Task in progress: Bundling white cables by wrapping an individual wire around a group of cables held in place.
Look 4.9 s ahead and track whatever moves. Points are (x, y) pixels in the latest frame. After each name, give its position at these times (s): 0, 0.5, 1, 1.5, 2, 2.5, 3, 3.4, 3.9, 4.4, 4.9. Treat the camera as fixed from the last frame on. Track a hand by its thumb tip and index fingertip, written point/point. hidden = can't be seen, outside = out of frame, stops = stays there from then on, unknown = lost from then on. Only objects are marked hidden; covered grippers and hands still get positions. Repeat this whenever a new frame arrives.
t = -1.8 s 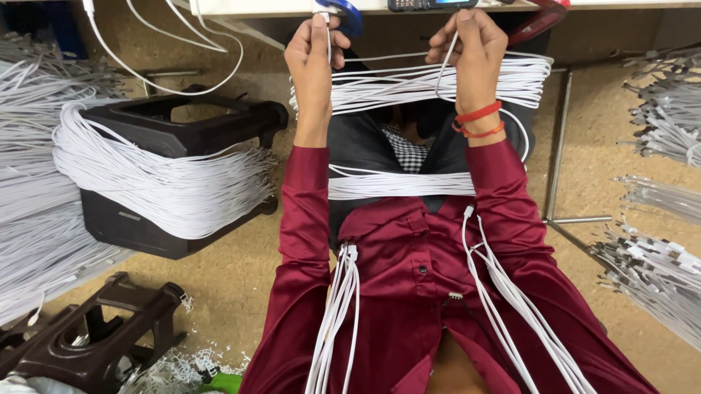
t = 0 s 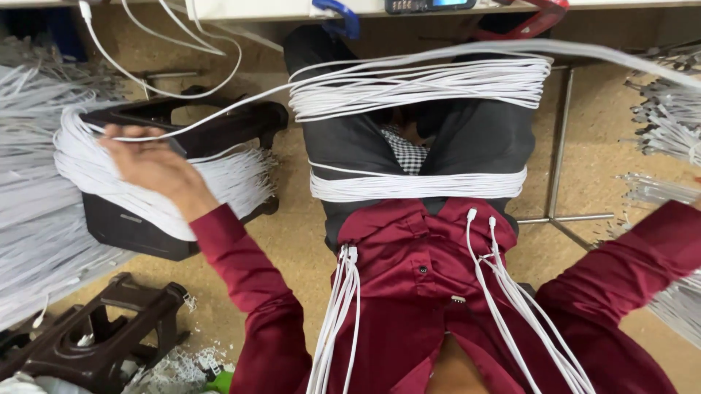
white USB cable: hidden hidden (421, 176) (408, 169) (408, 174) (419, 158) (413, 162) (418, 141) (418, 141) (409, 173) (409, 171)
left hand: (98, 146)/(114, 129) (258, 146)/(264, 143) (311, 127)/(310, 112) (373, 184)/(395, 169) (264, 186)/(273, 184) (209, 179)/(223, 172) (152, 199)/(158, 176) (243, 113)/(258, 108) (319, 52)/(333, 54) (320, 35)/(336, 35) (316, 29)/(341, 40)

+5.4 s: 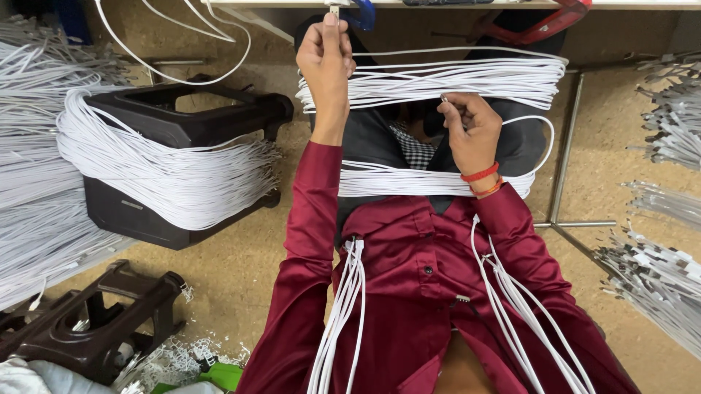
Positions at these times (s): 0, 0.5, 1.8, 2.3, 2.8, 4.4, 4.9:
left hand: (329, 18)/(345, 30) (331, 13)/(346, 30) (332, 8)/(345, 25) (333, 7)/(345, 25) (331, 8)/(344, 26) (331, 6)/(343, 25) (142, 63)/(172, 63)
right hand: (445, 104)/(444, 98) (445, 104)/(445, 100) (483, 19)/(474, 26) (486, 11)/(474, 19) (484, 14)/(473, 21) (469, 49)/(461, 55) outside

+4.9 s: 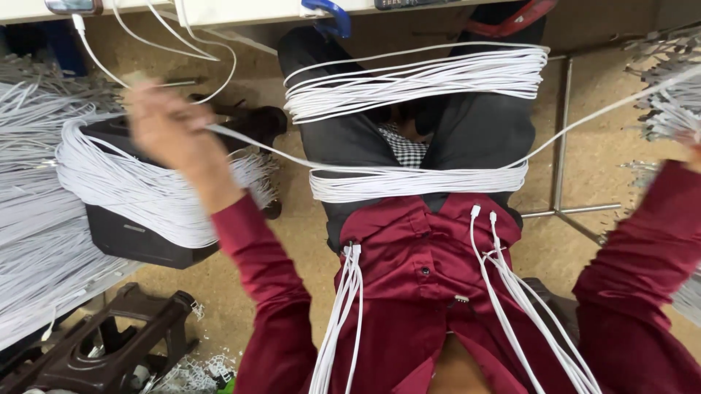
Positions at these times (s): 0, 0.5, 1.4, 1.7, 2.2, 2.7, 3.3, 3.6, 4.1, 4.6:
white USB cable: (416, 171) (423, 71) hidden hidden hidden hidden hidden hidden hidden hidden
white USB cable: hidden hidden (417, 159) (418, 160) (426, 157) (423, 166) (420, 120) (413, 119) (413, 129) (413, 178)
left hand: (128, 93)/(157, 90) (192, 147)/(211, 160) (387, 178)/(407, 194) (271, 172)/(286, 170) (201, 188)/(215, 180) (133, 212)/(138, 189) (304, 84)/(321, 91) (326, 63)/(336, 59) (320, 37)/(332, 36) (318, 23)/(333, 25)
right hand: outside/(699, 39) (699, 96)/outside (431, 160)/(433, 152) (461, 160)/(466, 155) (597, 131)/(595, 129) (680, 146)/(675, 140) (620, 96)/(604, 86) (516, 75)/(497, 75) (457, 71)/(440, 76) (449, 66)/(431, 73)

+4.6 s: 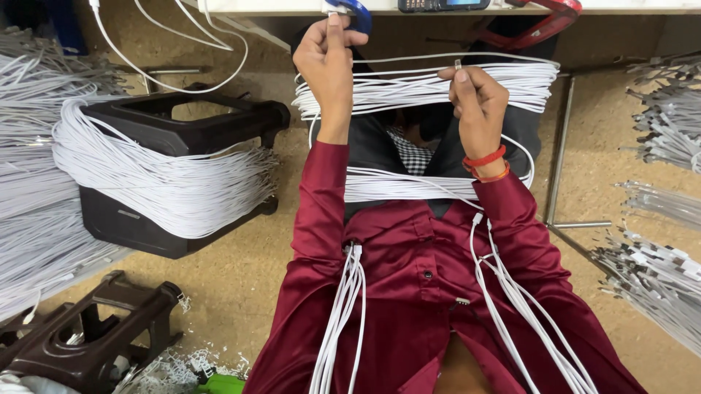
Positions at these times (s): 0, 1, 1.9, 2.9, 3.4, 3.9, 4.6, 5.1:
white USB cable: (416, 180) (416, 182) (416, 183) (417, 184) (422, 195) (427, 63) hidden hidden
white USB cable: hidden hidden hidden hidden hidden hidden (428, 181) (429, 159)
left hand: (334, 18)/(348, 21) (337, 18)/(350, 27) (334, 20)/(349, 30) (335, 18)/(351, 26) (266, 43)/(286, 45) (102, 134)/(115, 113) (308, 113)/(264, 107) (388, 164)/(423, 172)
right hand: (461, 72)/(442, 77) (481, 25)/(452, 42) (481, 20)/(460, 28) (462, 42)/(441, 59) (694, 41)/(658, 57) (699, 93)/(680, 104) (434, 182)/(434, 175) (458, 158)/(464, 156)

